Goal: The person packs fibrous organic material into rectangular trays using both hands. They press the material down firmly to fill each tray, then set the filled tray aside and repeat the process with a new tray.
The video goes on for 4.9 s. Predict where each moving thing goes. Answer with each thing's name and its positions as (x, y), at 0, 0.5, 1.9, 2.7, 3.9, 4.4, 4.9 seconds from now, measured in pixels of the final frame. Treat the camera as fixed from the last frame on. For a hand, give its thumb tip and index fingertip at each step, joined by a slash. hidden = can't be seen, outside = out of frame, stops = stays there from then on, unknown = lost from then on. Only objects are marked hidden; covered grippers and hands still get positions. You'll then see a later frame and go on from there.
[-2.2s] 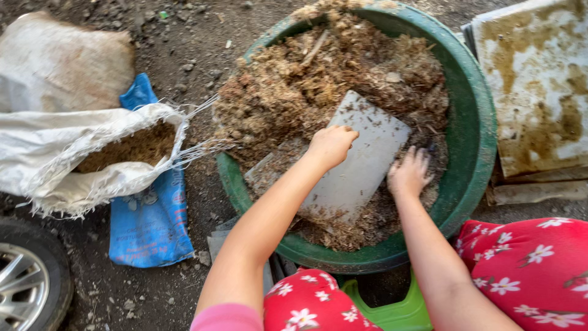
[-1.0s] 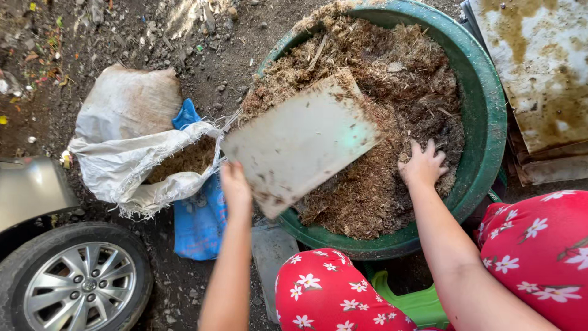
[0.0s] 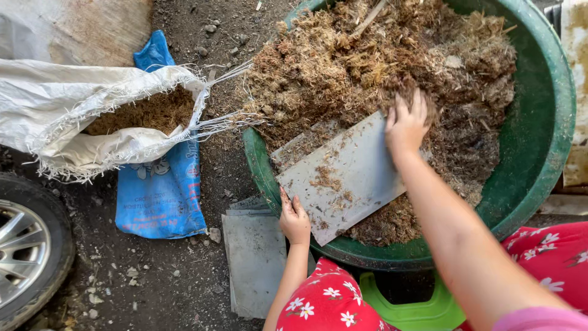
translucent gray rectangular sheet: (345, 177) (340, 178) (356, 172) (355, 169) (225, 196) (250, 272) (249, 256)
clump of brown fibrous material: (412, 103) (401, 134) (344, 183) (469, 92) hidden hidden hidden
left hand: (296, 197)/(281, 188) (297, 196)/(281, 185) (299, 194)/(284, 184) (292, 168)/(287, 164) (201, 261)/(196, 254) (236, 318)/(235, 313) (280, 190)/(272, 180)
right hand: (392, 106)/(395, 91) (377, 142)/(380, 126) (329, 195)/(339, 172) (439, 126)/(438, 104) unknown

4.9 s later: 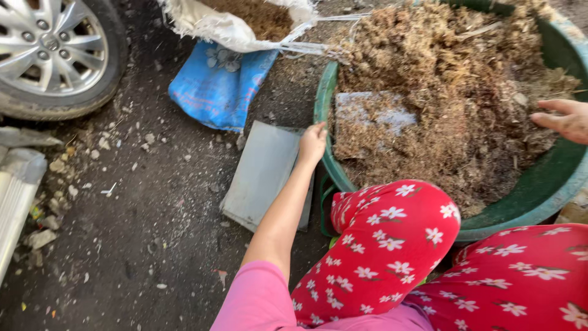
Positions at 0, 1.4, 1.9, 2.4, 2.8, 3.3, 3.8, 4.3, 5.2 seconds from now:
stained gray rectangular sheet: (377, 120) (369, 136) (408, 112) (405, 56) (444, 63) (408, 104) (400, 118) (406, 118) (400, 120)
clump of brown fibrous material: hidden hidden hidden hidden hidden (543, 137) (549, 110) (509, 156) (484, 116)
left hand: (325, 126)/(322, 117) (335, 109)/(327, 105) (380, 55)/(373, 59) (388, 17)/(382, 15) outside (334, 110)/(330, 108) (333, 110)/(332, 108) (344, 149)/(333, 142) (344, 144)/(343, 147)

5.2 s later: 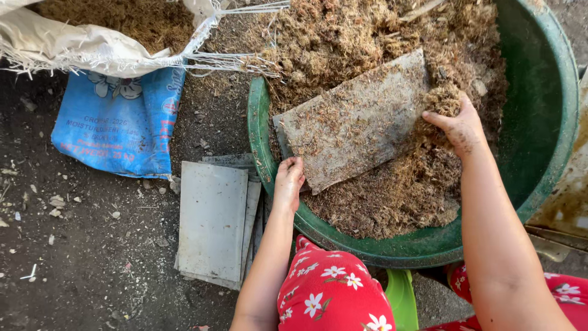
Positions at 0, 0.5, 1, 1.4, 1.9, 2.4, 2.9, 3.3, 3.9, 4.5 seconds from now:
stained gray rectangular sheet: (354, 122) (385, 152) (383, 167) (383, 165) (385, 169) (378, 172) (375, 172) (378, 163) (384, 165) (358, 153)
clump of brown fibrous material: (443, 103) (430, 133) (388, 158) (461, 140) (373, 137) (444, 107) (429, 107) (449, 163) (428, 182) (471, 155)
left hand: (298, 159)/(297, 157) (317, 171)/(315, 160) (327, 186)/(316, 171) (331, 188)/(325, 175) (329, 191)/(316, 183) (330, 191)/(321, 191) (329, 192)/(321, 184) (331, 188)/(319, 180) (324, 184)/(317, 180) (289, 172)/(282, 167)
right hand: (425, 115)/(457, 92) (411, 145)/(424, 126) (371, 160)/(369, 142) (436, 135)/(451, 123) (355, 141)/(358, 117) (411, 119)/(430, 99) (405, 111)/(426, 89) (430, 159)/(450, 147) (415, 171)/(439, 162) (449, 149)/(474, 141)

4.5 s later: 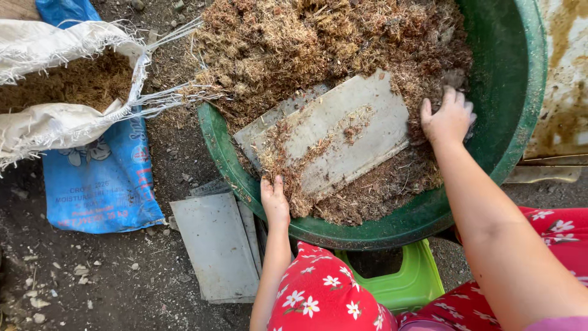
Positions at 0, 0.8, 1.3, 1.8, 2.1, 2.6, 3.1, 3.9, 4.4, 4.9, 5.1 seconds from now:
clump of brown fibrous material: (452, 99) (333, 163) (325, 153) (398, 92) (283, 150) (315, 97) (288, 123) (281, 163) (350, 133) (417, 125) (370, 135)
left hand: (277, 176)/(269, 173) (281, 170)/(282, 167) (285, 169)/(281, 164) (290, 172)/(281, 167) (302, 177)/(286, 162) (308, 181)/(303, 173) (306, 182)/(299, 171) (253, 184)/(283, 176) (264, 179)/(287, 168) (271, 175)/(285, 178) (271, 174)/(288, 165)
right hand: (428, 101)/(451, 84) (329, 168)/(328, 145) (322, 155)/(329, 129) (388, 84)/(396, 68) (284, 131)/(279, 107) (302, 110)/(307, 89) (283, 126)/(284, 97) (281, 169)/(274, 145) (339, 147)/(337, 122) (392, 128)/(397, 106) (350, 145)/(361, 121)

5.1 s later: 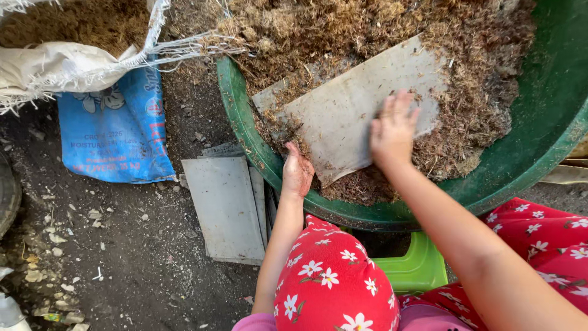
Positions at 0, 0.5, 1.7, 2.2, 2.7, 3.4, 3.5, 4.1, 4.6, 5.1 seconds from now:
stained gray rectangular sheet: (362, 110) (356, 111) (381, 105) (370, 111) (371, 117) (369, 126) (362, 128) (362, 135) (369, 128) (373, 128)
clump of brown fibrous material: (397, 112) (433, 81) (492, 78) (486, 85) (421, 99) (465, 90) (456, 97) (413, 65) (349, 83) outside
left hand: (286, 143)/(304, 136) (294, 149)/(302, 139) (280, 127)/(291, 119) (294, 152)/(293, 136) (312, 144)/(316, 136) (316, 166)/(307, 160) (312, 166)/(302, 161) (313, 164)/(302, 161) (313, 164)/(305, 160) (316, 163)/(307, 160)
right hand: (374, 122)/(389, 96) (406, 92)/(409, 73) (456, 83)/(473, 55) (458, 100)/(471, 68) (415, 100)/(410, 88) (446, 88)/(456, 67) (431, 99)/(445, 76) (399, 68)/(409, 38) (336, 95)/(342, 64) (437, 11)/outside

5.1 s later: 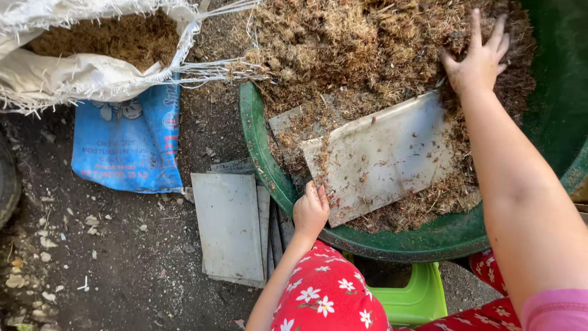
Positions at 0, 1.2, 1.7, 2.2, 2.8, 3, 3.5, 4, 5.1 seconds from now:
stained gray rectangular sheet: (379, 158) (382, 157) (387, 157) (381, 152) (367, 155) (352, 153) (354, 159) (368, 151) (385, 143)
clump of brown fibrous material: (478, 51) (365, 138) (345, 163) (345, 184) (481, 147) (471, 131) (437, 112) (517, 85) (335, 162)
left hand: (322, 187)/(313, 184) (334, 184)/(321, 177) (336, 188)/(322, 178) (319, 181)/(317, 174) (310, 181)/(303, 176) (292, 176)/(287, 172) (297, 176)/(288, 171) (302, 174)/(293, 169) (306, 174)/(303, 172)
right hand: (444, 57)/(475, 17) (358, 141)/(351, 127) (339, 170)/(328, 158) (330, 192)/(326, 172) (445, 136)/(464, 120) (444, 118)/(476, 105) (399, 121)/(403, 95) (470, 108)/(484, 83) (329, 162)/(325, 143)

